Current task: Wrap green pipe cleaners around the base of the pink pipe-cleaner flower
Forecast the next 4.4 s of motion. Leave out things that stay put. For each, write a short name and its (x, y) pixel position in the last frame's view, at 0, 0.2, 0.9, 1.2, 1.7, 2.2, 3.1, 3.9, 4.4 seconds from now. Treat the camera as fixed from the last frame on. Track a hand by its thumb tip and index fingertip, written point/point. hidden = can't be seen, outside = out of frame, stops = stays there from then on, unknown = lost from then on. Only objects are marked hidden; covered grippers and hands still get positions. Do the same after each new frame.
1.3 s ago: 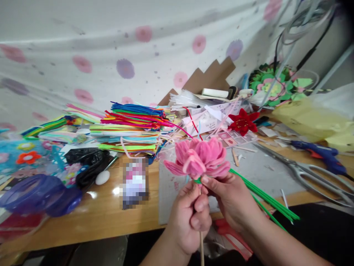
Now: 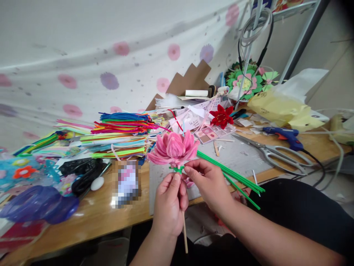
pink pipe-cleaner flower on a wooden stick: (175, 151) (176, 152) (178, 154) (176, 155) (176, 156) (172, 158) (187, 160) (174, 157) (175, 163)
left hand: (181, 172)/(182, 184) (180, 173)/(183, 186) (178, 174)/(180, 172) (176, 176)/(178, 177) (178, 174)/(176, 178) (177, 185)/(180, 188) (185, 181)/(181, 174) (178, 176)/(181, 185) (182, 188)/(181, 197)
right hand: (184, 168)/(184, 169) (180, 171)/(178, 175) (180, 176)/(184, 178) (177, 180)/(176, 178) (181, 182)/(179, 185) (181, 172)/(183, 178) (186, 172)/(189, 168) (180, 171)/(185, 177) (182, 182)/(183, 183)

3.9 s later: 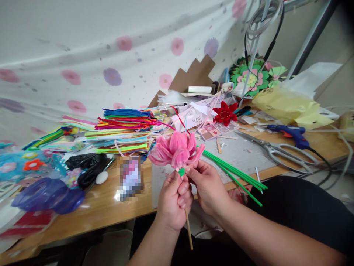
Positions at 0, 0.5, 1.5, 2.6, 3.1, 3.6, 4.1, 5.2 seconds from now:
pink pipe-cleaner flower on a wooden stick: (177, 152) (178, 159) (155, 151) (155, 145) (163, 145) (162, 148) (171, 146) (175, 146)
green pipe cleaner: hidden hidden hidden (211, 134) (208, 159) (207, 165) (216, 166) (194, 162)
left hand: (180, 171)/(183, 180) (184, 182)/(183, 191) (163, 170)/(165, 177) (159, 161)/(164, 166) (163, 166)/(173, 168) (162, 160)/(173, 171) (165, 160)/(181, 171) (180, 158)/(183, 170)
right hand: (183, 166)/(188, 172) (184, 176)/(186, 178) (211, 164)/(209, 164) (217, 140)/(213, 140) (213, 158)/(211, 162) (206, 167)/(199, 165) (195, 164)/(188, 166) (196, 164)/(196, 168)

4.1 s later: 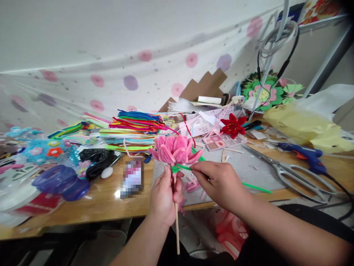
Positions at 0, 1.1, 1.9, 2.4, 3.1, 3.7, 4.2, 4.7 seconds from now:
pink pipe-cleaner flower on a wooden stick: (174, 151) (178, 151) (174, 152) (217, 196) (168, 159) (174, 155) (231, 217) (203, 180)
green pipe cleaner: (216, 177) (195, 170) (197, 171) (188, 171) (171, 172) (198, 182) (186, 172) (173, 162)
left hand: (167, 164)/(181, 176) (181, 164)/(183, 176) (170, 169)/(175, 184) (203, 197)/(192, 216) (166, 170)/(158, 187) (172, 172)/(170, 192) (209, 214)/(197, 234) unknown
right hand: (195, 172)/(188, 173) (196, 172)/(196, 177) (194, 172)/(194, 177) unknown

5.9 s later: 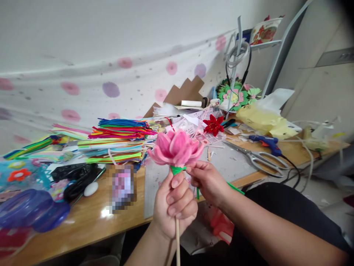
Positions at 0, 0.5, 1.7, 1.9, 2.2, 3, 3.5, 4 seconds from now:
pink pipe-cleaner flower on a wooden stick: (176, 151) (174, 150) (181, 158) (181, 157) (180, 158) stops
green pipe cleaner: (191, 171) (195, 165) (189, 175) (203, 190) (190, 174) (182, 169) stops
left hand: (178, 173)/(174, 187) (175, 168)/(177, 181) (185, 178)/(182, 196) (189, 177)/(189, 188) (186, 170)/(183, 169) (175, 171)/(180, 173) (175, 170)/(181, 173) (180, 167)/(182, 177)
right hand: (186, 169)/(187, 172) (185, 170)/(182, 164) (188, 172)/(196, 178) (188, 169)/(195, 177) (184, 167)/(187, 174) (192, 164)/(193, 170) (189, 163)/(188, 168) (190, 169)/(186, 175)

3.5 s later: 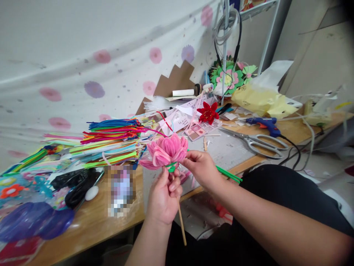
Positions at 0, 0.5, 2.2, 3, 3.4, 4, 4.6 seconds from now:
pink pipe-cleaner flower on a wooden stick: (166, 152) (166, 153) (177, 164) (180, 177) (158, 164) (163, 178) (169, 198)
green pipe cleaner: (174, 166) (173, 167) (193, 197) (196, 207) (174, 208) (183, 193) (194, 190)
right hand: (179, 159)/(179, 163) (181, 164)/(178, 170) (178, 185)/(168, 165) (168, 178)/(162, 153) (167, 195)/(164, 183) (182, 171)/(185, 170) (170, 169)/(171, 172)

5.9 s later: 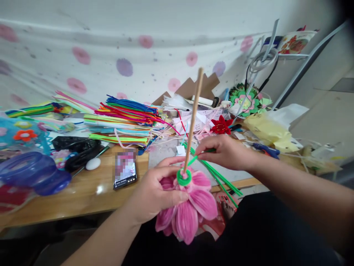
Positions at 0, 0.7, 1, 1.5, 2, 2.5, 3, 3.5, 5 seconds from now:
pink pipe-cleaner flower on a wooden stick: (185, 201) (174, 177) (175, 172) (199, 175) (208, 174) (209, 174) (208, 169) (213, 170) (212, 158)
green pipe cleaner: (195, 159) (210, 173) (248, 154) (217, 138) (222, 144) (228, 145) (230, 143) (230, 142) (237, 145)
blue hot glue gun: (268, 151) (268, 151) (268, 151) (268, 151) (268, 151) (268, 151) (268, 151) (268, 151) (294, 137)
left hand: (191, 197)/(194, 176) (174, 165)/(173, 155) (177, 163)/(176, 156) (200, 166)/(201, 160) (209, 166)/(206, 153) (209, 164)/(206, 156) (206, 159)/(199, 151) (211, 161)/(209, 157) (211, 148)/(201, 141)
right hand: (198, 157)/(197, 159) (237, 177)/(228, 181) (256, 155)/(253, 156) (211, 152)/(208, 154) (210, 162)/(209, 159) (211, 161)/(207, 156) (214, 155)/(207, 156) (214, 155)/(215, 155) (279, 145)/(282, 148)

